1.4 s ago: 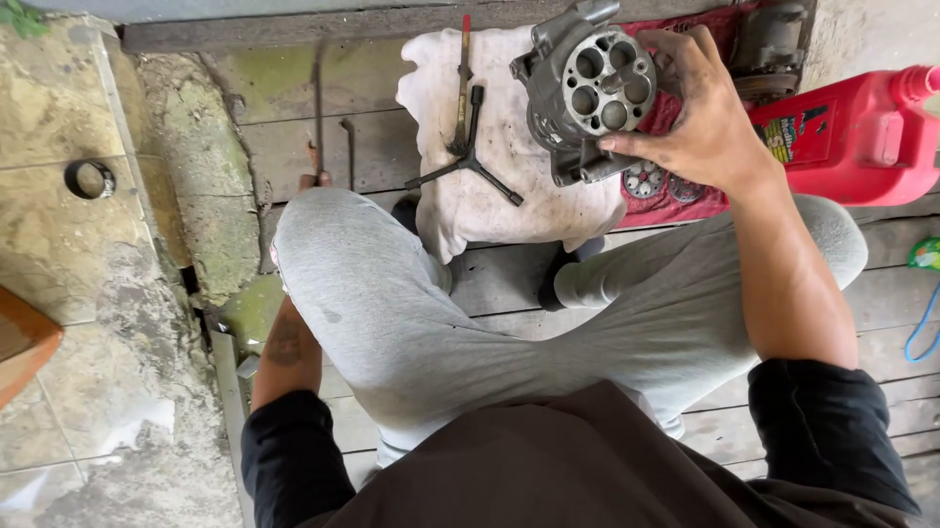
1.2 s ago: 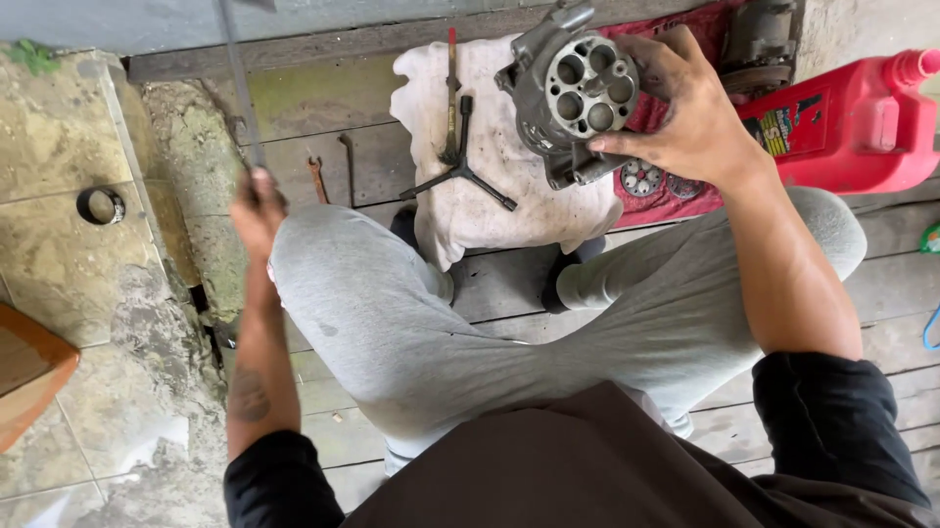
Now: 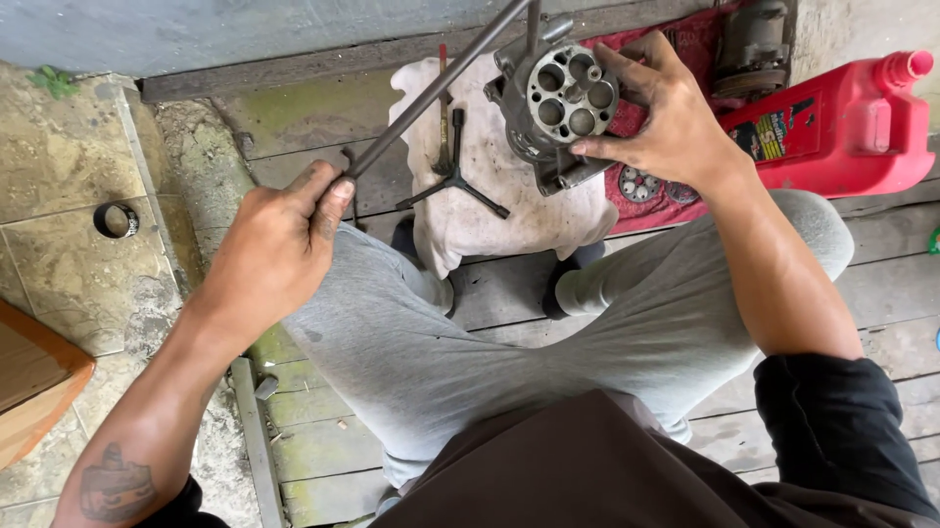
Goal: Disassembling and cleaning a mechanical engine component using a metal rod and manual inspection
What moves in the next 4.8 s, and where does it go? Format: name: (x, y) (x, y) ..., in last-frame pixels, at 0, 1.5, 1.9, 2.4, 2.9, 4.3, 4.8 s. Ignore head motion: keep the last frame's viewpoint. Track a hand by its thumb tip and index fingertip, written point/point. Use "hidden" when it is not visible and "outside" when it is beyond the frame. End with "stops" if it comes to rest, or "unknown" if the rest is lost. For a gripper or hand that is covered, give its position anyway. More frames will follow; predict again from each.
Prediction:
long metal T-handle wrench: (429, 97) (539, 136) (524, 145) (528, 152) (502, 142) (400, 133) (403, 113)
left hand: (347, 193)/(343, 208) (408, 227)/(405, 213) (399, 234)/(398, 216) (401, 234)/(401, 216) (388, 229)/(392, 232) (324, 249)/(333, 256) (343, 217)/(349, 229)
right hand: (577, 149)/(596, 45) (570, 149)/(598, 46) (573, 148)/(598, 42) (571, 146)/(599, 42) (575, 146)/(601, 44) (606, 116)/(610, 50) (584, 133)/(608, 42)

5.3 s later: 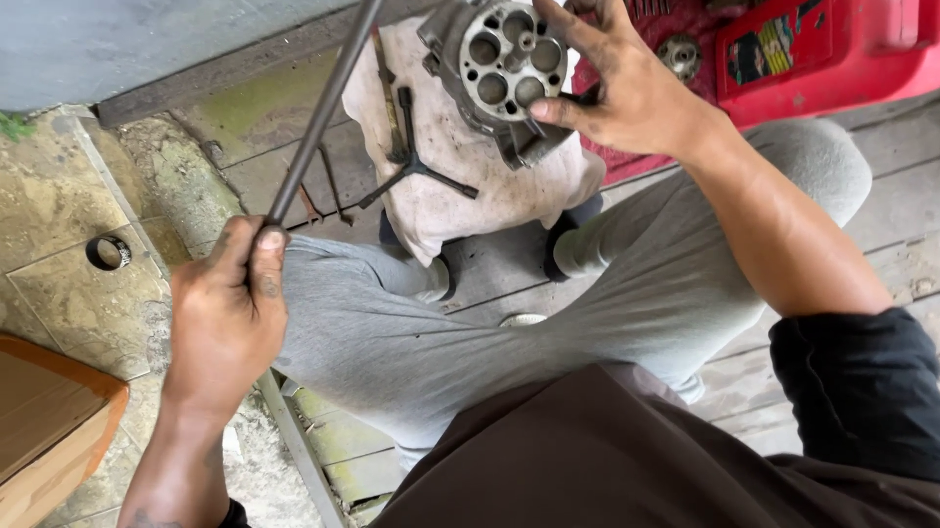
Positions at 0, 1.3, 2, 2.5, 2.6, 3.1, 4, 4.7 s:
grey metal compressor housing with five bores: (504, 76) (506, 85) (494, 81) (483, 66) (481, 57) (484, 68) (510, 70) (499, 75)
long metal T-handle wrench: (320, 120) (466, 229) (186, 117) (304, 152) (304, 144) (316, 142) (333, 109) (333, 109)
left hand: (282, 237)/(286, 249) (361, 307)/(356, 298) (178, 180)/(179, 187) (299, 183)/(296, 182) (305, 184)/(301, 181) (311, 179)/(296, 165) (462, 100)/(463, 79) (469, 105)/(464, 91)
right hand: (533, 112)/(541, 5) (545, 101)/(540, 21) (537, 81)/(510, 10) (499, 124)/(505, 2) (493, 124)/outside (487, 148)/(521, 2) (483, 149)/outside (512, 84)/outside

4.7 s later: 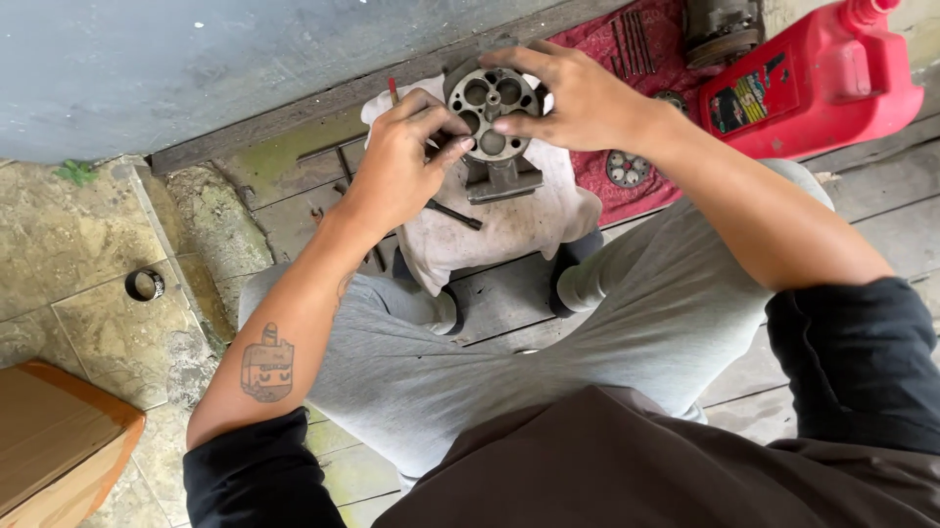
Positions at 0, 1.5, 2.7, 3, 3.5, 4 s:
left hand: (468, 147)/(463, 136) (485, 114)/(483, 79) (473, 111)/(485, 88) (501, 95)/(460, 115) (500, 113)/(461, 126) (459, 187)/(441, 36)
right hand: (506, 128)/(489, 58) (544, 113)/(488, 60) (537, 96)/(492, 62) (538, 95)/(494, 63) (539, 99)/(492, 68) (490, 132)/(484, 52)

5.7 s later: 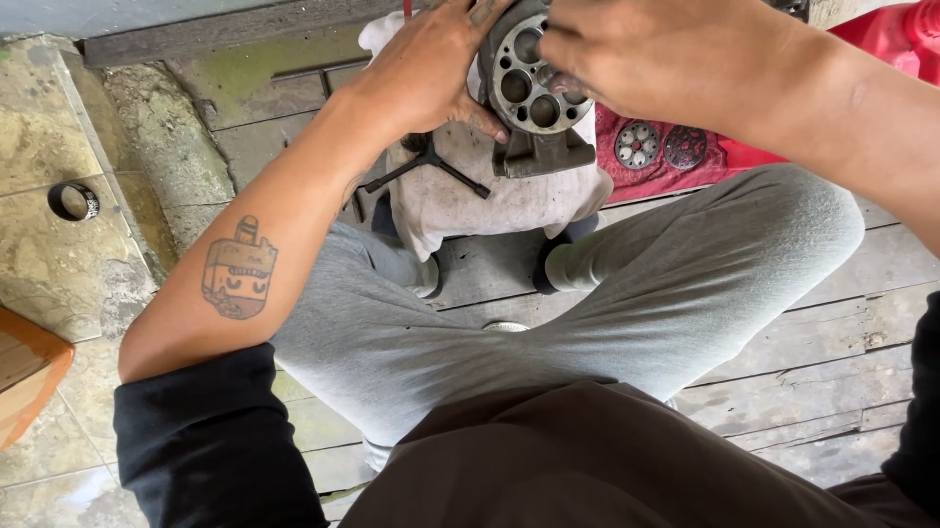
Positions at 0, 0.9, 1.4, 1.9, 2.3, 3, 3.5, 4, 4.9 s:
right hand: (616, 24)/(571, 34) (597, 42)/(588, 53) (620, 48)/(593, 39) (544, 70)/(589, 38) (557, 44)/(598, 41) (541, 57)/(602, 53) (579, 36)/(589, 39) (622, 32)/(595, 45) (597, 62)/(577, 43)

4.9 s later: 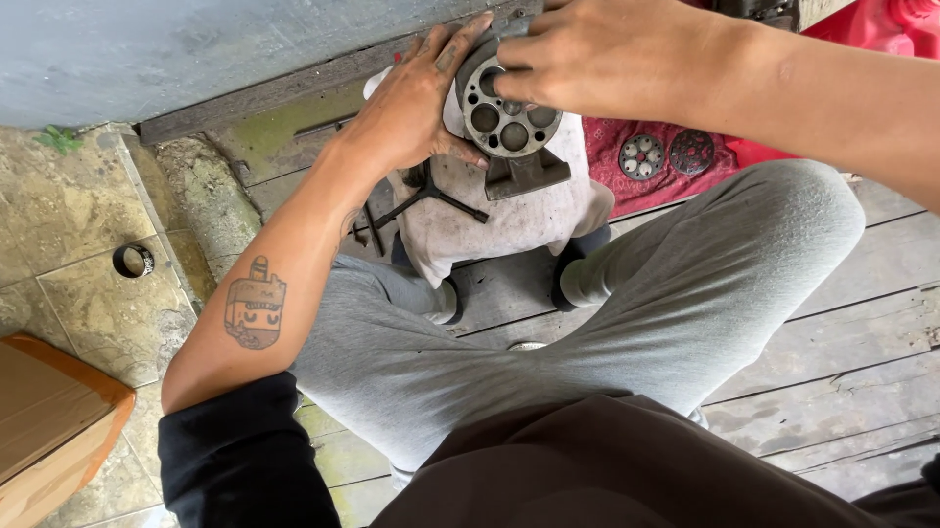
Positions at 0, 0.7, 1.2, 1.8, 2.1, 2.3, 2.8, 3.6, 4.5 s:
right hand: (546, 87)/(525, 74) (540, 74)/(532, 73) (511, 95)/(546, 78) (507, 83)/(538, 71) (550, 82)/(538, 78) (521, 99)/(542, 79) (554, 63)/(540, 69) (554, 71)/(541, 75) (532, 79)/(527, 78)

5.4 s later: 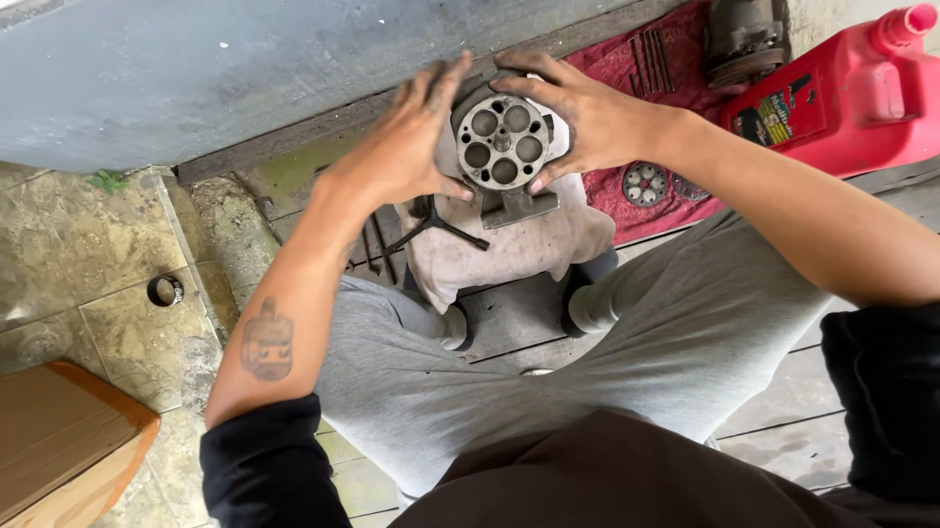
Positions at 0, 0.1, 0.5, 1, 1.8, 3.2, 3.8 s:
left hand: (465, 196)/(465, 49) (462, 165)/(467, 59) (508, 127)/(477, 123) (473, 136)/(483, 116) (512, 120)/(478, 128) (506, 130)/(491, 119) (508, 130)/(491, 122)

